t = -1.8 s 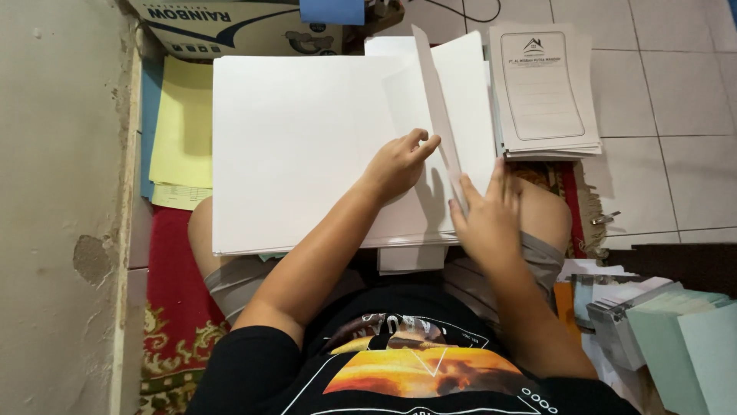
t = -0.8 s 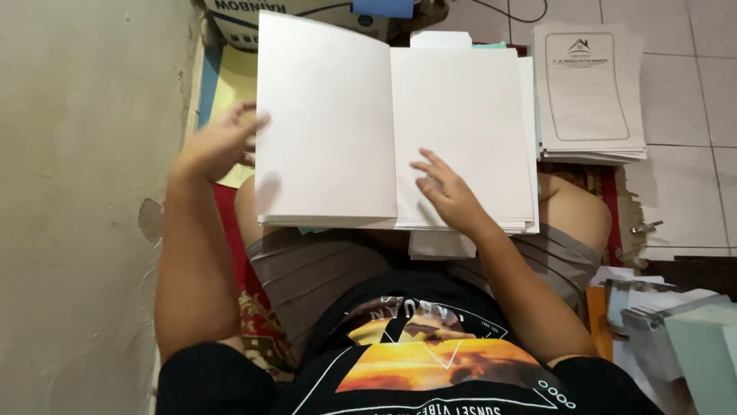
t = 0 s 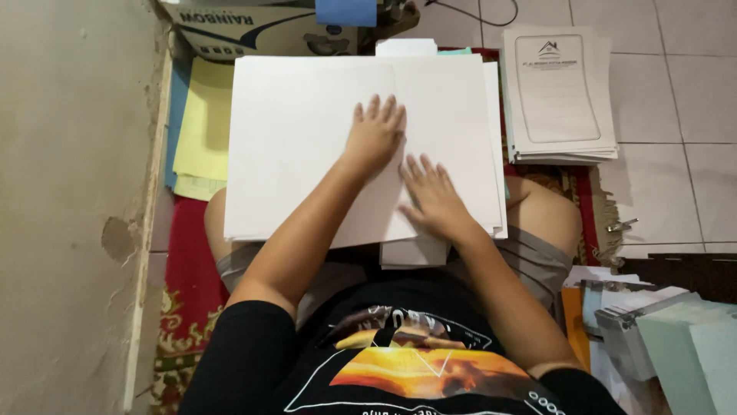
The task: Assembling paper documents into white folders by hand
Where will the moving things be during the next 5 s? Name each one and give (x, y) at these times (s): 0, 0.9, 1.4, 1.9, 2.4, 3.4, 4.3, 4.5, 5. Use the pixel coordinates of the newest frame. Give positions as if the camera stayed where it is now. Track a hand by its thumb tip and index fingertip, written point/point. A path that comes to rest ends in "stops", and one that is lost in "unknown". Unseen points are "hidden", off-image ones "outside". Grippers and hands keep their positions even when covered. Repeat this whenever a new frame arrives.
left hand: (401, 136)/(403, 110) (378, 98)/(372, 68) (374, 96)/(371, 66) (379, 97)/(373, 67) (400, 131)/(403, 106) (382, 96)/(371, 69) (384, 96)/(378, 65) (379, 97)/(371, 66) (405, 97)/(405, 69)
right hand: (398, 208)/(400, 168) (383, 138)/(391, 105) (385, 110)/(387, 81) (397, 176)/(402, 142) (402, 206)/(406, 171) (401, 199)/(405, 163) (401, 160)/(407, 127) (383, 95)/(389, 61) (399, 183)/(405, 148)

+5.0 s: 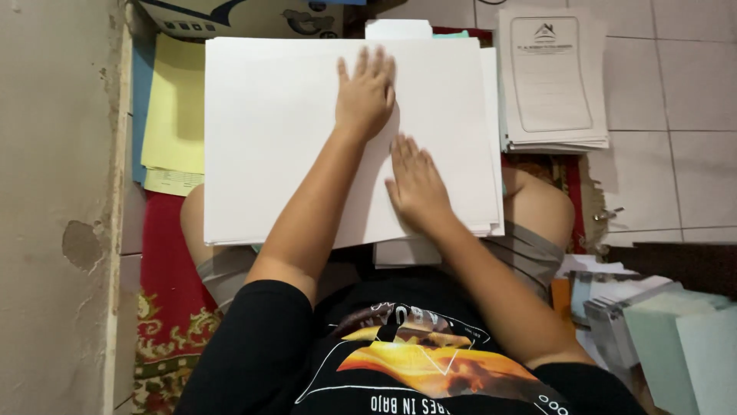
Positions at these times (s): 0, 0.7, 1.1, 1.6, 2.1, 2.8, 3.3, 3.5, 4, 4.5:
white printed folder: (340, 144) (329, 155) (325, 152) (327, 152) (385, 108) (404, 144) (603, 70) (554, 76) (543, 82) (543, 82)
left hand: (394, 85)/(394, 54) (389, 198)/(388, 164) (385, 249)/(378, 188) (383, 244)/(376, 190) (380, 239)/(387, 192) (397, 191)/(398, 194) (416, 176)/(419, 168) (410, 183)/(414, 174) (410, 177)/(414, 168) (409, 176)/(414, 168)
right hand: (387, 179)/(394, 141) (397, 226)/(405, 196) (403, 207)/(412, 184) (389, 210)/(408, 178) (477, 199)/(471, 163) (487, 204)/(485, 187) (586, 121)/(590, 126) (548, 127)/(549, 130) (533, 158)/(528, 154) (483, 187)/(495, 174)

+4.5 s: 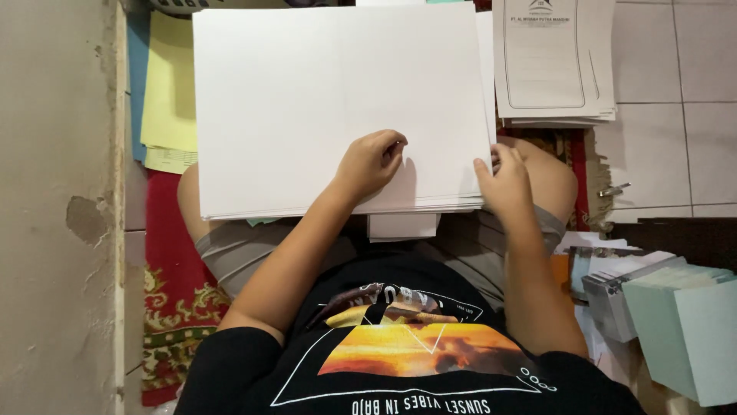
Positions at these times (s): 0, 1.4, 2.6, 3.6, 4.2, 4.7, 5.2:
white printed folder: (342, 110) (339, 106) (353, 104) (325, 116) (336, 129) (332, 129) (336, 135)
left hand: (400, 151)/(405, 142) (396, 144)/(398, 141) (385, 147)/(389, 143) (361, 77)/(370, 51) (350, 65)/(348, 32) (339, 62)/(329, 23) (333, 59)/(320, 19)
right hand: (477, 161)/(490, 148) (428, 168)/(497, 97) (492, 142)/(490, 126) (379, 167)/(382, 129) (348, 51)/(348, 19) (372, 137)/(372, 99) (351, 61)/(356, 22)

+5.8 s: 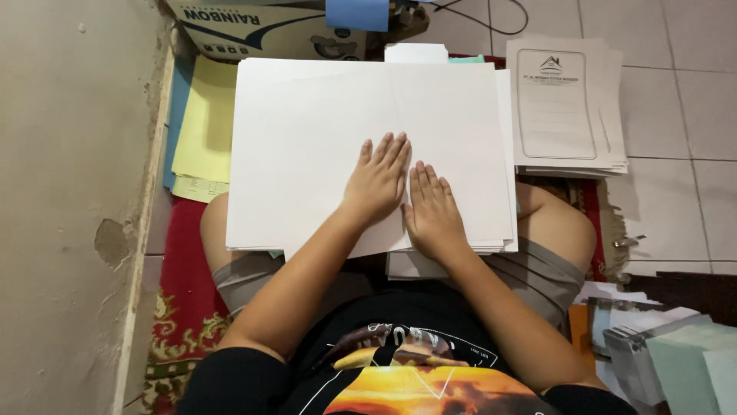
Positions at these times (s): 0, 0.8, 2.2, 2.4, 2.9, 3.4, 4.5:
left hand: (405, 175)/(410, 146) (368, 102)/(355, 67) (391, 86)/(386, 60) (381, 84)/(373, 56) (364, 71)/(349, 48) (404, 121)/(399, 91) (369, 100)/(351, 59)
right hand: (405, 206)/(412, 171) (388, 119)/(387, 86) (408, 229)/(409, 191) (403, 187)/(404, 150) (380, 112)/(382, 80) (409, 220)/(412, 184) (375, 93)/(379, 62)

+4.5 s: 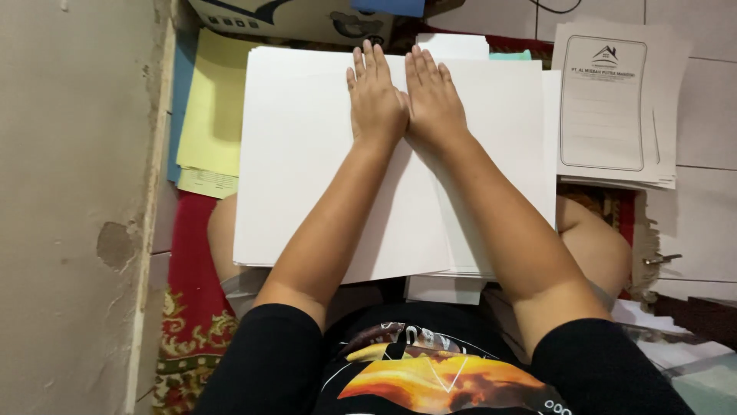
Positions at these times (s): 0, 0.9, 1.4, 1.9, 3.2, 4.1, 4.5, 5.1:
white printed folder: (368, 171) (363, 170) (375, 169) (372, 168) (376, 169) (366, 180) (438, 193) (418, 188)
left hand: (393, 96)/(375, 46) (427, 181)/(432, 146) (421, 78)/(415, 49) (404, 66)/(394, 38) (429, 90)/(419, 54) (387, 278)/(401, 229) (383, 291)/(393, 261) (381, 234)/(361, 206)
right hand: (402, 92)/(408, 54) (427, 225)/(436, 186) (424, 176)/(429, 136) (409, 117)/(415, 80) (431, 285)/(435, 245) (424, 234)/(439, 222) (525, 273)/(523, 239) (502, 278)/(491, 298)

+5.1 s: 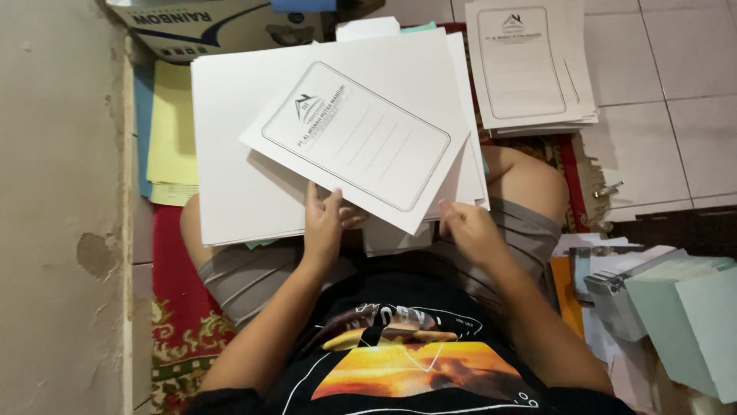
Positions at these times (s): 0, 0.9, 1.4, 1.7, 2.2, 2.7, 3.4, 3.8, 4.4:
white printed folder: (355, 144) (552, 46) (533, 53) stops
white printed folder: (282, 179) (282, 179) (282, 179) (282, 179) (282, 179) (282, 179) (298, 131) (330, 139) (339, 159)
left hand: (335, 196)/(316, 178) (407, 78)/(415, 61) (403, 84)/(414, 71) (407, 82)/(416, 70) (404, 85)/(414, 73) (413, 100)/(423, 87) (362, 128)/(359, 112) (369, 113)/(405, 107) (284, 159)/(277, 139)
right hand: (442, 206)/(440, 230) (525, 112)/(535, 109) (506, 115)/(512, 124) (455, 75)/(460, 75) (466, 60)/(475, 55) (469, 145)/(476, 134) (369, 211)/(360, 174) (446, 177)/(454, 145) (413, 242)/(375, 182)

